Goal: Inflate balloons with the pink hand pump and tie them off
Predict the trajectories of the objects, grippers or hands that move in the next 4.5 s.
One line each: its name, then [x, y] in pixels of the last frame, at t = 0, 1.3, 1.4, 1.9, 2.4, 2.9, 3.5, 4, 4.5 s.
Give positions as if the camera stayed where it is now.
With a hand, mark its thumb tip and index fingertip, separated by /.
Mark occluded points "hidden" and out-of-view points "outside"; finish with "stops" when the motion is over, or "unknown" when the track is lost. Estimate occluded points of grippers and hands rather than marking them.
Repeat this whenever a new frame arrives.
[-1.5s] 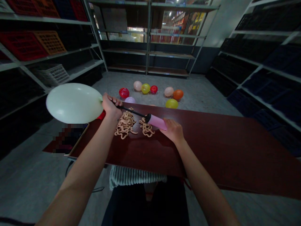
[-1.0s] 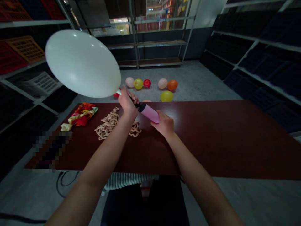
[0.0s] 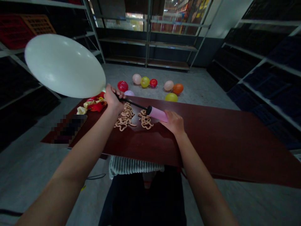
pale white balloon: [65, 66] [108, 75] [100, 84] [48, 95] [75, 38] [130, 64] [80, 74] [52, 44] [132, 37]
pink hand pump: [156, 113] [158, 110] [158, 111] [154, 115] [163, 109] [163, 107] [156, 113] [162, 111] [170, 107]
left hand: [110, 83]/[113, 92] [140, 83]/[142, 96] [134, 85]/[137, 97] [94, 84]/[104, 94] [122, 63]/[127, 75] [149, 82]/[152, 90] [115, 84]/[116, 93] [110, 66]/[117, 80] [161, 69]/[162, 83]
right hand: [162, 119]/[164, 113] [162, 118]/[165, 111] [162, 118]/[164, 112] [161, 120]/[163, 114] [165, 117]/[168, 110] [164, 116]/[168, 111] [162, 119]/[164, 114] [164, 118]/[167, 112] [167, 114]/[172, 111]

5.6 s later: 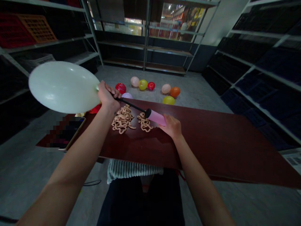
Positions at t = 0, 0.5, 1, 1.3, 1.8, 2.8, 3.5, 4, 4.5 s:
pale white balloon: [64, 87] [100, 35] [147, 58] [110, 78] [76, 79] [133, 63] [75, 80] [59, 22] [141, 38]
pink hand pump: [154, 117] [166, 110] [168, 109] [160, 112] [155, 116] [165, 109] [156, 117] [163, 113] [167, 110]
left hand: [104, 81]/[107, 91] [142, 59]/[144, 77] [162, 76]/[163, 88] [142, 82]/[145, 92] [111, 82]/[112, 90] [156, 78]/[156, 90] [112, 82]/[116, 94] [121, 58]/[126, 74] [159, 76]/[160, 89]
right hand: [160, 122]/[163, 117] [164, 119]/[168, 114] [165, 117]/[170, 113] [161, 120]/[165, 115] [159, 122]/[162, 117] [164, 117]/[168, 113] [161, 122]/[163, 117] [162, 120]/[166, 115] [164, 118]/[169, 113]

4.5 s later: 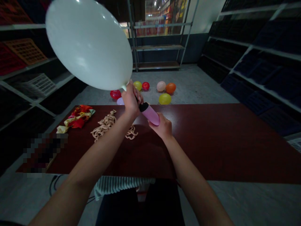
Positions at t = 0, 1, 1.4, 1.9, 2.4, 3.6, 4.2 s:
pale white balloon: [89, 43] [16, 112] [13, 59] [86, 60] [61, 100] [75, 58] [34, 98]
pink hand pump: [149, 113] [135, 124] [141, 118] [148, 113] [140, 119] [147, 113] [140, 120]
left hand: [129, 79]/[132, 93] [73, 99]/[75, 109] [78, 73]/[87, 89] [125, 81]/[131, 95] [108, 95]/[112, 106] [119, 80]/[124, 92] [104, 95]/[107, 105]
right hand: [150, 121]/[154, 115] [144, 128]/[148, 122] [146, 124]/[151, 117] [148, 121]/[154, 115] [145, 125]/[150, 118] [149, 120]/[154, 115] [146, 125]/[150, 118]

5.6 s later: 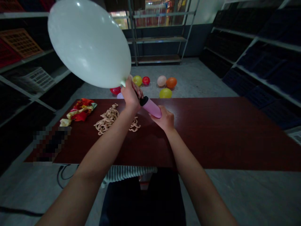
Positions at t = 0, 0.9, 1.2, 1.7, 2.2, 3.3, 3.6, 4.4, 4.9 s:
pale white balloon: [89, 44] [7, 97] outside [89, 63] [54, 86] [57, 34] [77, 37] outside [3, 24]
pink hand pump: [150, 107] [140, 116] [145, 111] [149, 107] [142, 114] [148, 108] [147, 108] [139, 117] [148, 109]
left hand: [128, 76]/[132, 88] [68, 80]/[77, 96] [82, 66]/[92, 83] [128, 81]/[132, 94] [108, 91]/[111, 102] [123, 78]/[128, 90] [125, 81]/[128, 94] [74, 86]/[80, 101] [96, 57]/[102, 75]
right hand: [150, 114]/[156, 108] [147, 120]/[151, 114] [150, 117]/[155, 111] [151, 115]/[155, 110] [147, 120]/[151, 113] [150, 116]/[154, 110] [149, 116]/[153, 111] [146, 121]/[150, 115] [150, 116]/[155, 110]

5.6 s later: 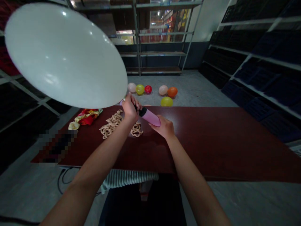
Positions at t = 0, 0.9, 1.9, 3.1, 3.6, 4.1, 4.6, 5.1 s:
pale white balloon: [66, 55] [34, 94] [80, 115] [126, 34] [81, 104] [35, 92] [62, 80] [97, 75]
pink hand pump: [149, 116] [145, 121] [146, 120] [154, 118] [145, 122] [143, 122] [150, 118] [149, 117]
left hand: [130, 90]/[132, 103] [95, 91]/[98, 101] [120, 101]/[123, 110] [140, 92]/[141, 104] [120, 102]/[121, 111] [93, 94]/[95, 103] [118, 86]/[121, 96] [133, 95]/[134, 103]

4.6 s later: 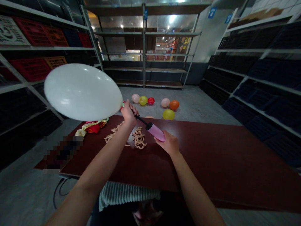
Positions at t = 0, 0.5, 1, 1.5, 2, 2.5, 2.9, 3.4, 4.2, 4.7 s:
pale white balloon: [83, 92] [111, 89] [68, 89] [69, 106] [111, 68] [100, 91] [81, 109] [62, 96] [135, 74] [87, 119]
pink hand pump: [154, 131] [154, 129] [150, 134] [152, 134] [156, 130] [152, 131] [150, 135] [149, 135] [156, 130] [150, 133]
left hand: [128, 100]/[130, 109] [140, 108]/[140, 116] [119, 105]/[119, 114] [108, 100]/[111, 111] [140, 104]/[141, 115] [137, 108]/[137, 118] [121, 109]/[121, 118] [109, 103]/[109, 112] [143, 108]/[143, 116] [127, 110]/[128, 119]

